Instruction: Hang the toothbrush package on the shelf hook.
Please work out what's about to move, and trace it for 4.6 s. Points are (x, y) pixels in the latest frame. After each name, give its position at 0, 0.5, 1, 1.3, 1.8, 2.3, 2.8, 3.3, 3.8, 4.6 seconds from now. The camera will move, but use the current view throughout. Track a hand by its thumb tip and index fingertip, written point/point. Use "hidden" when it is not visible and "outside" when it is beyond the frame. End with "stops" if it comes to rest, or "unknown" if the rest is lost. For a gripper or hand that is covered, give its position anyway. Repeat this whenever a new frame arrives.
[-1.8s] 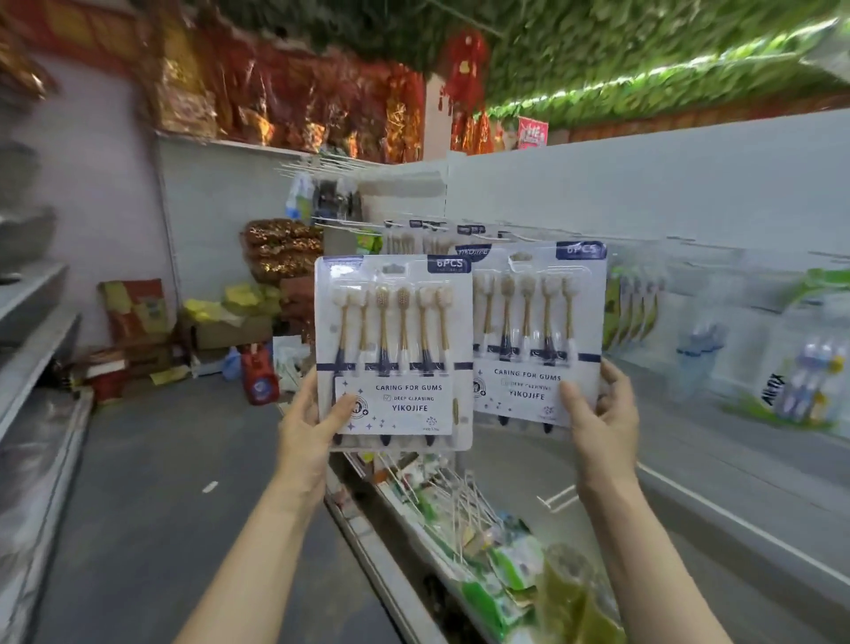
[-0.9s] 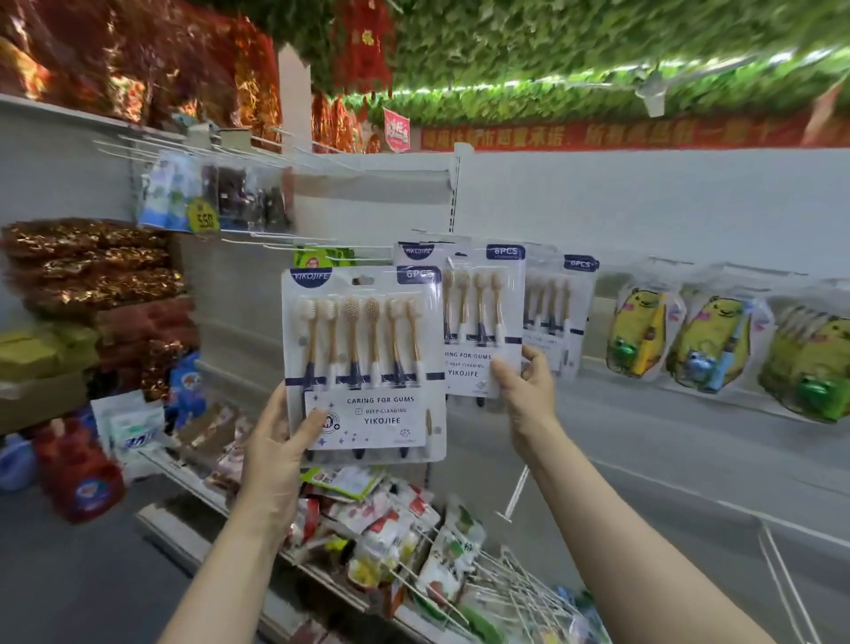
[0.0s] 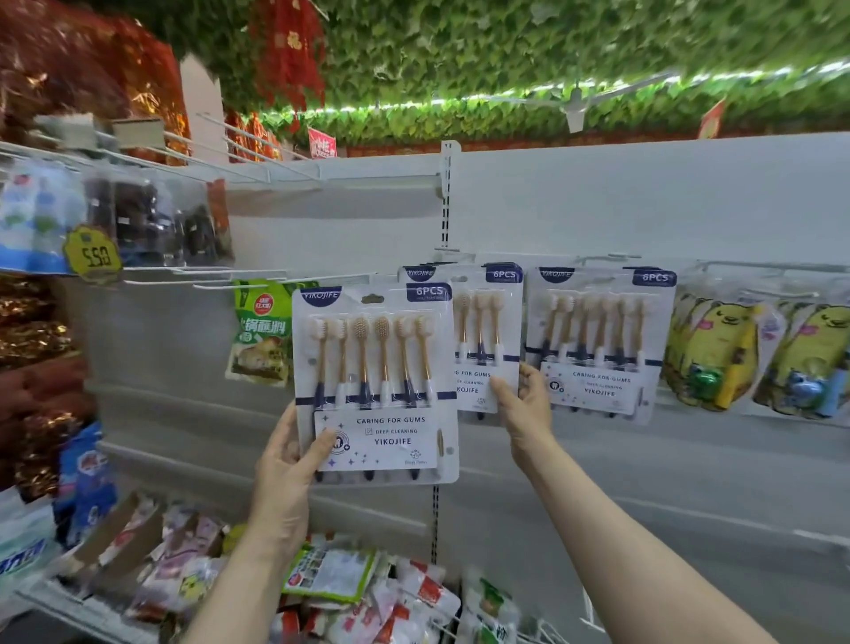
white six-toothbrush pack: (481, 339) (454, 337) (454, 337) (454, 337) (454, 337) (454, 337) (454, 337) (454, 337) (454, 337) hidden
white six-toothbrush pack: (376, 384) (472, 393) (594, 399) (603, 380) (574, 359) (562, 348) (559, 343) (563, 347) (567, 333) (567, 333)
left hand: (340, 438)/(313, 397) (413, 446)/(394, 402) (547, 443)/(526, 416) (569, 421)/(554, 399) (562, 396)/(548, 375) (562, 381)/(533, 364) (558, 379)/(533, 363) (555, 389)/(514, 382) (688, 465)/(653, 393) unknown
right hand: (492, 380)/(507, 366) (526, 341)/(525, 351) (688, 341)/(692, 342) (701, 321)/(705, 323) (676, 306)/(677, 307) (660, 301)/(664, 304) (651, 300)/(659, 305) (656, 311)/(668, 311) (832, 431)/outside unknown

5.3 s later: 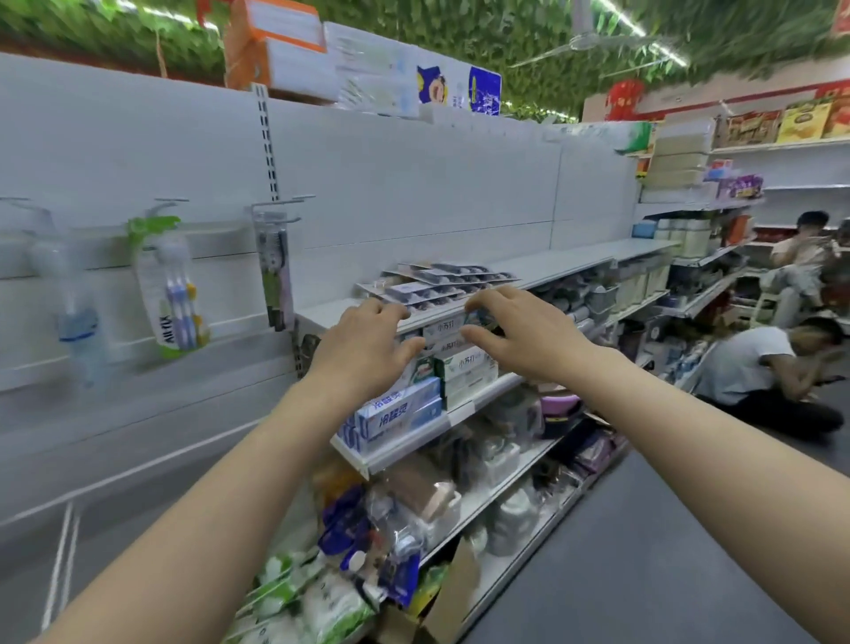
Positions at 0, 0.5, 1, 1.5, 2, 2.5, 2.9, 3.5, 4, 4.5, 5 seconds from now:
white six-toothbrush pack: (438, 275) (438, 275) (438, 275) (438, 275) (447, 270) (458, 245) (457, 231) (312, 272) outside hidden hidden
white six-toothbrush pack: hidden hidden (426, 274) (426, 274) (430, 277) (455, 257) (448, 268) (316, 377) outside hidden hidden
left hand: (424, 337)/(406, 310) (488, 265)/(473, 255) (485, 262)/(467, 257) (448, 262)/(425, 265) (445, 264)/(403, 251) (463, 255)/(438, 251) (460, 288)/(447, 285) (337, 439)/(322, 437) unknown
right hand: (460, 326)/(467, 303) (512, 258)/(514, 249) (521, 248)/(516, 243) (477, 257)/(473, 255) (468, 257)/(469, 265) (484, 240)/(475, 237) (487, 242)/(479, 235) (378, 282)/(361, 270) outside unknown

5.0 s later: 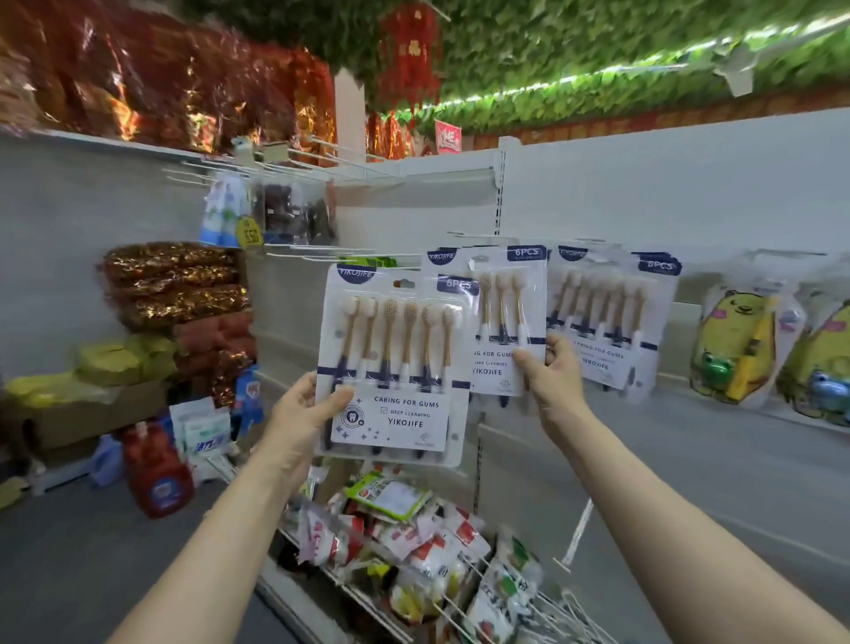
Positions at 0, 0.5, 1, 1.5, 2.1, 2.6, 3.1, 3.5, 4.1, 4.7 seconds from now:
white six-toothbrush pack: (494, 325) (485, 310) (463, 307) stops
white six-toothbrush pack: (396, 364) (380, 328) (436, 334) (547, 334) (584, 326) (593, 321) stops
left hand: (353, 393)/(348, 376) (340, 347)/(341, 332) (397, 351)/(397, 338) (507, 353)/(507, 338) (544, 343)/(542, 335) (556, 341)/(549, 335) (553, 345)/(539, 342) (571, 372)/(529, 352) outside unknown
right hand: (516, 353)/(530, 338) (489, 334)/(510, 325) (517, 300)/(524, 304) (605, 283)/(627, 279) (641, 279)/(663, 276) (644, 281)/(668, 278) (641, 283)/(666, 280) (668, 332)/(710, 323) outside unknown

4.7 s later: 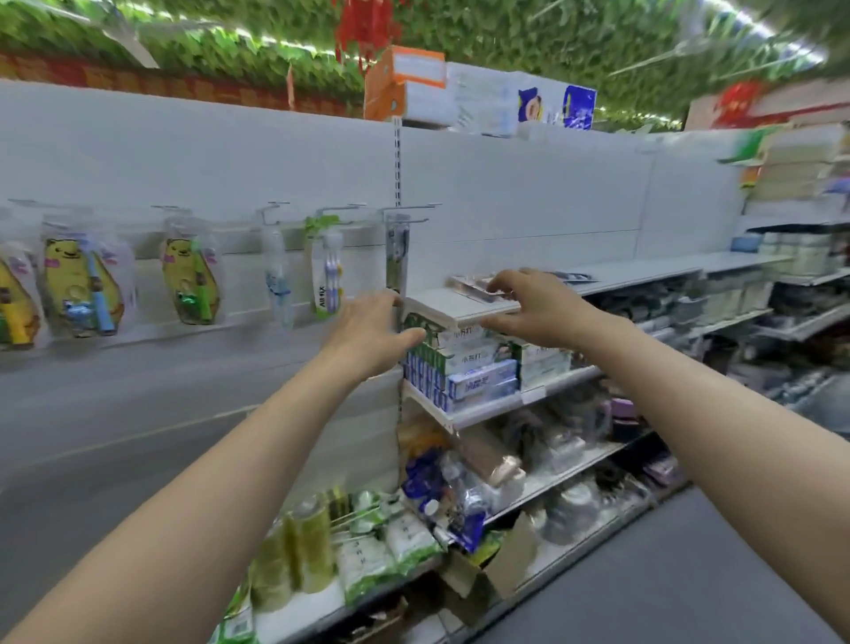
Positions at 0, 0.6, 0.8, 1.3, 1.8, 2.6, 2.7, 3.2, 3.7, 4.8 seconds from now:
white six-toothbrush pack: hidden (551, 278) (551, 278) (551, 278) (555, 277) (551, 281) (556, 277) (570, 248) (443, 265) outside
white six-toothbrush pack: hidden (504, 283) (504, 283) (504, 283) (502, 283) (519, 283) (519, 284) (514, 283) (380, 331) outside
left hand: (425, 329)/(402, 300) (520, 279)/(497, 271) (522, 274)/(500, 272) (506, 272)/(472, 280) (489, 280)/(474, 289) (522, 284)/(484, 285) (523, 285)/(481, 286) (507, 298)/(499, 299) (374, 380)/(355, 376) outside
right hand: (478, 323)/(489, 289) (578, 282)/(582, 268) (578, 270)/(584, 260) (574, 267)/(575, 265) (564, 269)/(574, 272) (562, 274)/(572, 279) (567, 273)/(572, 279) (582, 250)/(583, 240) (470, 278)/(470, 268) outside

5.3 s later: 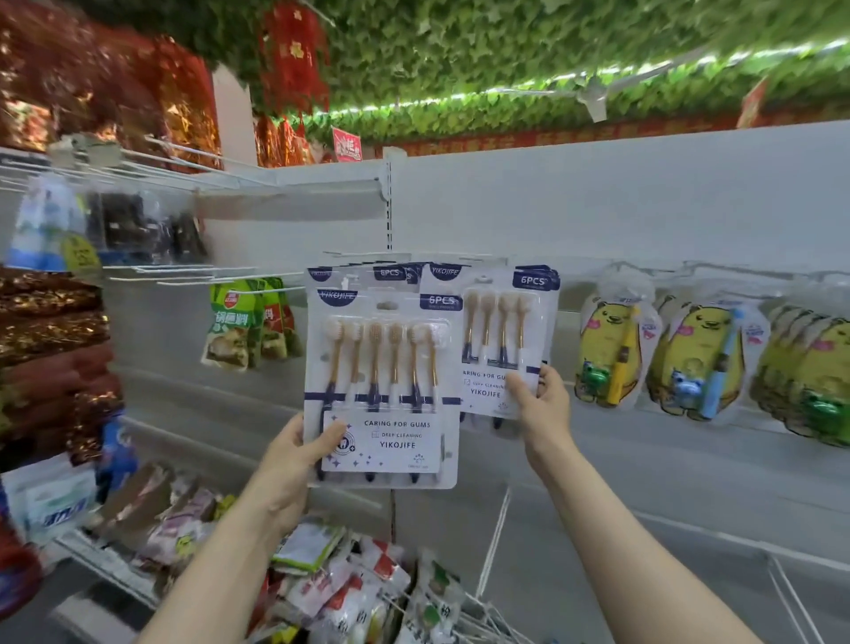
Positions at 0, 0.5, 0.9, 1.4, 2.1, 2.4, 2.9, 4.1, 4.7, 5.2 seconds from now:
white six-toothbrush pack: (494, 344) (486, 290) hidden hidden hidden hidden hidden hidden hidden hidden
white six-toothbrush pack: (382, 386) (439, 396) (472, 374) (477, 358) (484, 344) (480, 347) (480, 339) stops
left hand: (345, 425)/(343, 412) (404, 429)/(405, 416) (437, 404)/(437, 395) (443, 383)/(437, 382) (450, 369)/(442, 378) (443, 371)/(432, 380) (447, 401)/(412, 395) unknown
right hand: (507, 377)/(518, 366) (510, 338)/(524, 336) (517, 310)/(527, 309) (521, 302)/(530, 301) (518, 299)/(535, 295) (514, 299)/(538, 294) (528, 328)/(569, 308) unknown

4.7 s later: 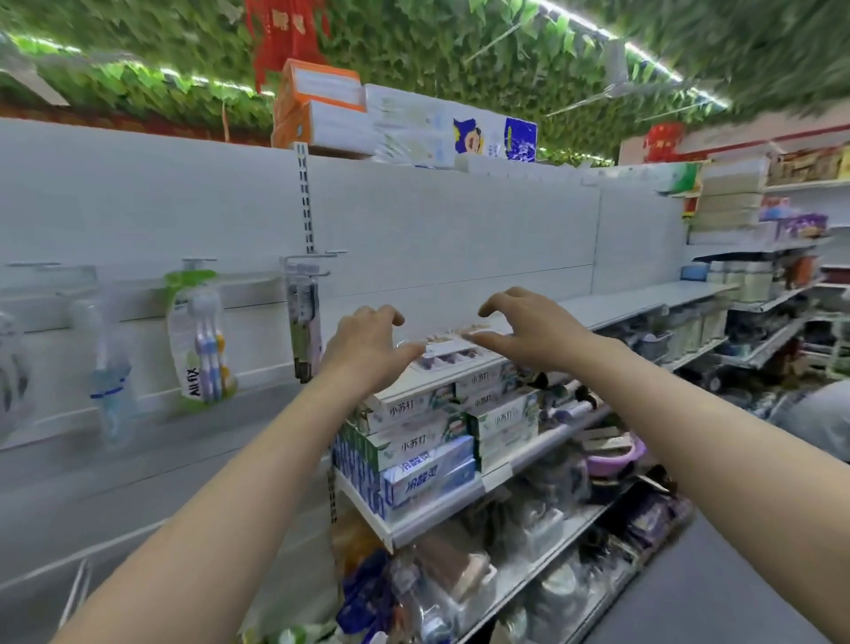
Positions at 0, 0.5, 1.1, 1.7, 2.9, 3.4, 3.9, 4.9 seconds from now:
white six-toothbrush pack: (458, 349) (458, 349) (458, 349) (462, 350) (483, 345) (422, 364) (131, 458) outside
white six-toothbrush pack: hidden (445, 351) (445, 351) (454, 351) (464, 366) (352, 442) outside hidden
left hand: (424, 342)/(400, 318) (479, 323)/(455, 312) (461, 332)/(424, 341) (466, 344)/(432, 355) (487, 395)/(471, 397) (389, 507)/(359, 506) outside unknown
right hand: (472, 334)/(482, 311) (519, 314)/(518, 301) (519, 316)/(513, 309) (510, 333)/(503, 329) (545, 340)/(542, 334) (502, 373)/(500, 363) (230, 503)/(228, 474) outside

